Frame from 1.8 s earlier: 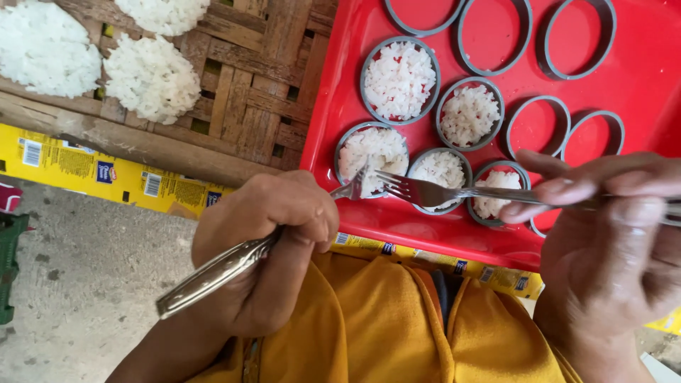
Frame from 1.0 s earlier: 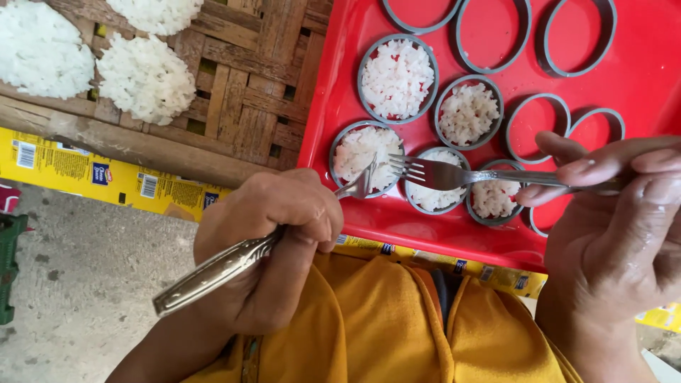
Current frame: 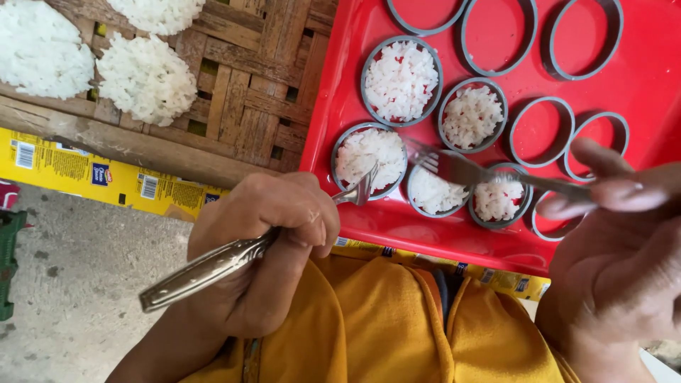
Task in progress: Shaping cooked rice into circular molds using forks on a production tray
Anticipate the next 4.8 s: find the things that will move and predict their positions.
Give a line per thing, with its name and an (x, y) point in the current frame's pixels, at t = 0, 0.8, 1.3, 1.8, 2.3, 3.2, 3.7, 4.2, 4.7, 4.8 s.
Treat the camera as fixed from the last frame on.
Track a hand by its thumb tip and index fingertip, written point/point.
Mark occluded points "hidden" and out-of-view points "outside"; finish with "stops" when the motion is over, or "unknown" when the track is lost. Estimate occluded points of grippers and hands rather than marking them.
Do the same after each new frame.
metal fork with ornate handle: (262, 240) (260, 220) (254, 219) (225, 241) (232, 244) (240, 247) (253, 253) (243, 244) (232, 223) (223, 223)
metal fork with ornate handle: (553, 186) (538, 178) (541, 175) (537, 163) (519, 170) (525, 199) (524, 190) (532, 203) (509, 217) (512, 209)
left hand: (306, 219)/(311, 242) (298, 198)/(304, 216) (293, 195)/(299, 210) (285, 213)/(268, 256) (277, 214)/(285, 235) (287, 220)/(291, 242) (300, 229)/(311, 251) (287, 216)/(298, 239) (277, 200)/(279, 219) (264, 198)/(271, 217)
right hand: outside/(622, 206) (659, 195)/(634, 179) (676, 191)/(607, 169) (656, 172)/(601, 158) (628, 176)/(614, 168) (639, 207)/(620, 194) (629, 192)/(619, 182) (663, 219)/(638, 191) (623, 222)/(601, 217) (622, 217)/(602, 202)

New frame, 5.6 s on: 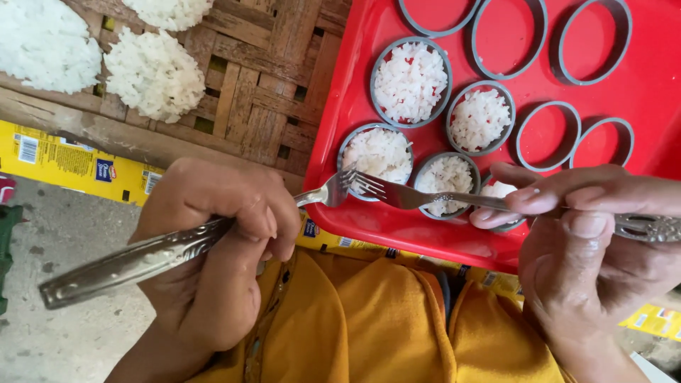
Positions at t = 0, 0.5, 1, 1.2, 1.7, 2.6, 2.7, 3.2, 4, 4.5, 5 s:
metal fork with ornate handle: (211, 233) (217, 239) (230, 251) (281, 250) (283, 241) (279, 238) (277, 247) (285, 244) (285, 249) (278, 234) (261, 212)
metal fork with ornate handle: (511, 205) (530, 220) (551, 214) (540, 227) (541, 213) (544, 210) (540, 214) (545, 205) (544, 209) (537, 219) (524, 245)
left hand: (262, 205)/(257, 228) (267, 207)/(268, 228) (279, 220)/(281, 240) (330, 217)/(339, 248) (329, 209)/(336, 238) (325, 209)/(328, 231) (328, 224)/(330, 247) (330, 215)/(338, 243) (333, 215)/(341, 244) (321, 206)/(331, 230) (303, 188)/(307, 210)
right hand: (598, 210)/(573, 207) (641, 237)/(618, 223) (678, 257)/(648, 208) (662, 258)/(628, 253) (661, 256)/(623, 232) (667, 264)/(593, 219) (649, 276)/(571, 216) (666, 226)/(638, 207) (669, 228)/(635, 216) (661, 242)/(631, 224) (637, 283)/(589, 262)

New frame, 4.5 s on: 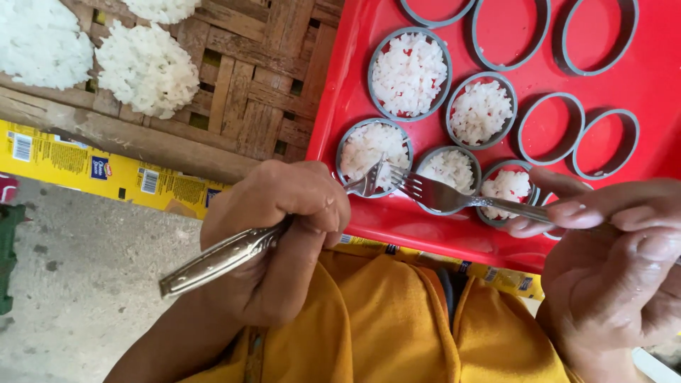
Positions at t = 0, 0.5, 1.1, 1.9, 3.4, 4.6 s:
metal fork with ornate handle: (272, 232) (254, 210) (237, 182) (194, 214) (248, 209) (239, 206)
metal fork with ornate handle: (538, 214) (525, 240) (524, 244) (510, 233) (537, 179) (546, 186)
left hand: (316, 203)/(326, 227) (297, 185)/(302, 207) (282, 163)/(278, 183) (246, 196)/(232, 206) (291, 176)/(297, 194) (284, 173)/(291, 189)
right hand: (666, 237)/(635, 219) (642, 279)/(592, 258) (632, 301)/(603, 269) (607, 269)/(568, 247) (675, 224)/(618, 204) (668, 227)/(617, 212)

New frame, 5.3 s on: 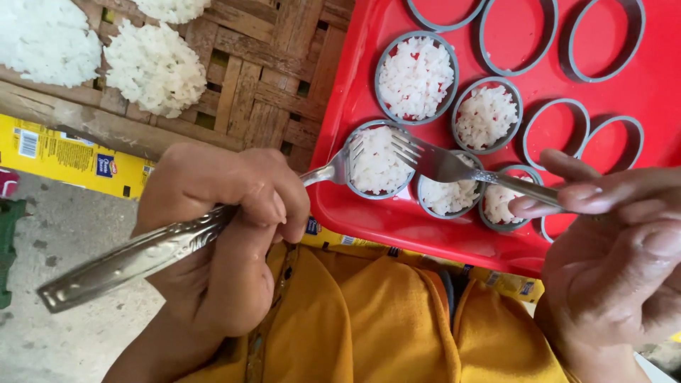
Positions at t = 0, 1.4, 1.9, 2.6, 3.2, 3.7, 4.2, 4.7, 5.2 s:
metal fork with ornate handle: (209, 223) (217, 245) (221, 242) (238, 250) (231, 249) (226, 246) (242, 228) (237, 249) (248, 228)
metal fork with ornate handle: (538, 191) (514, 222) (528, 215) (525, 223) (561, 203) (558, 201) (530, 211) (533, 210) (538, 221)
left hand: (268, 196)/(261, 210) (268, 216)/(270, 235) (269, 209)/(274, 232) (287, 218)/(294, 240) (285, 219)/(288, 235) (281, 214)/(283, 238) (290, 200)/(292, 220) (290, 220)/(295, 240) (291, 204)/(296, 222)
right hand: (670, 236)/(608, 209) (624, 248)/(597, 235) (653, 239)/(613, 233) (629, 243)/(602, 235) outside/(642, 226) outside/(628, 220) (639, 237)/(582, 214) (654, 240)/(615, 226) (675, 260)/(621, 247)

